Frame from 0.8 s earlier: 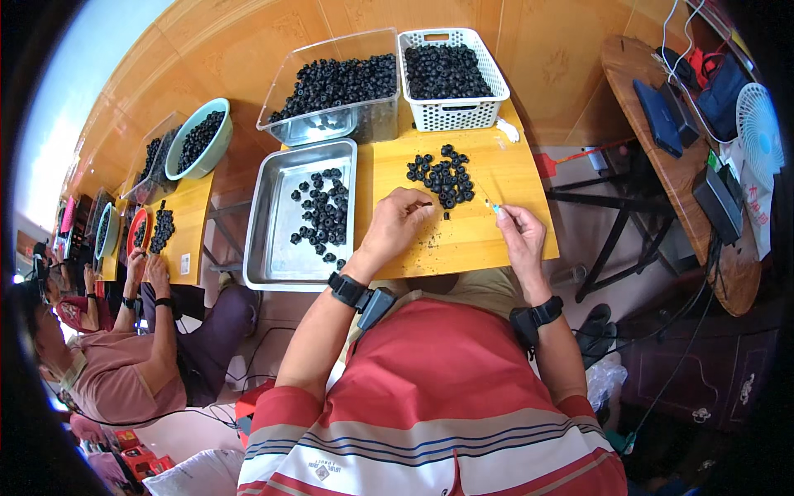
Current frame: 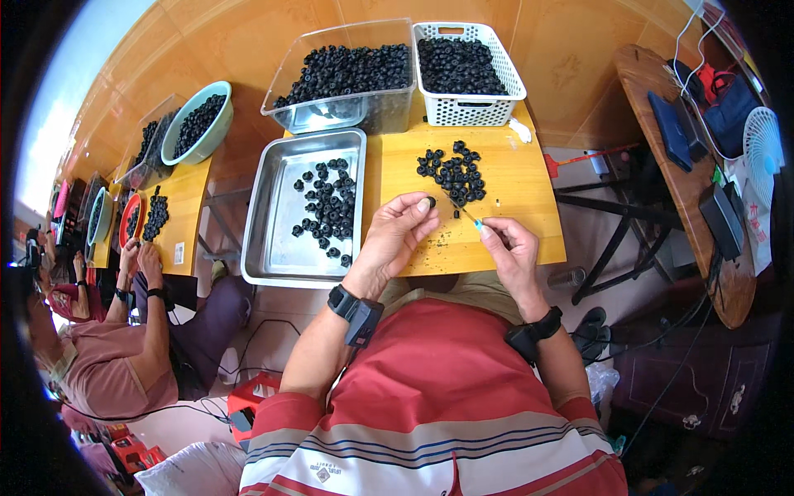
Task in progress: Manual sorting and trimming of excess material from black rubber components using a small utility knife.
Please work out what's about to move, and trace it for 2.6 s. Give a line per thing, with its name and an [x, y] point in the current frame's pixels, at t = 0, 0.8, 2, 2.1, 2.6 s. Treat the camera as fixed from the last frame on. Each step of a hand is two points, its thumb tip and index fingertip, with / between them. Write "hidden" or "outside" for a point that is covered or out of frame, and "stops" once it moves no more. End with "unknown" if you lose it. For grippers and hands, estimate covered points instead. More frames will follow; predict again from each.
small utility knife with blue handle: [476, 223] [463, 229] [494, 207] stops
small black rubber component: [431, 202] [426, 205] [353, 217] [339, 216] hidden
left hand: [423, 205]/[427, 199] [415, 212]/[422, 204] [354, 224]/[352, 217] [337, 221]/[334, 216] [416, 189]/[414, 178]
right hand: [483, 230]/[482, 224] [464, 241]/[471, 225] [498, 217]/[498, 209] stops

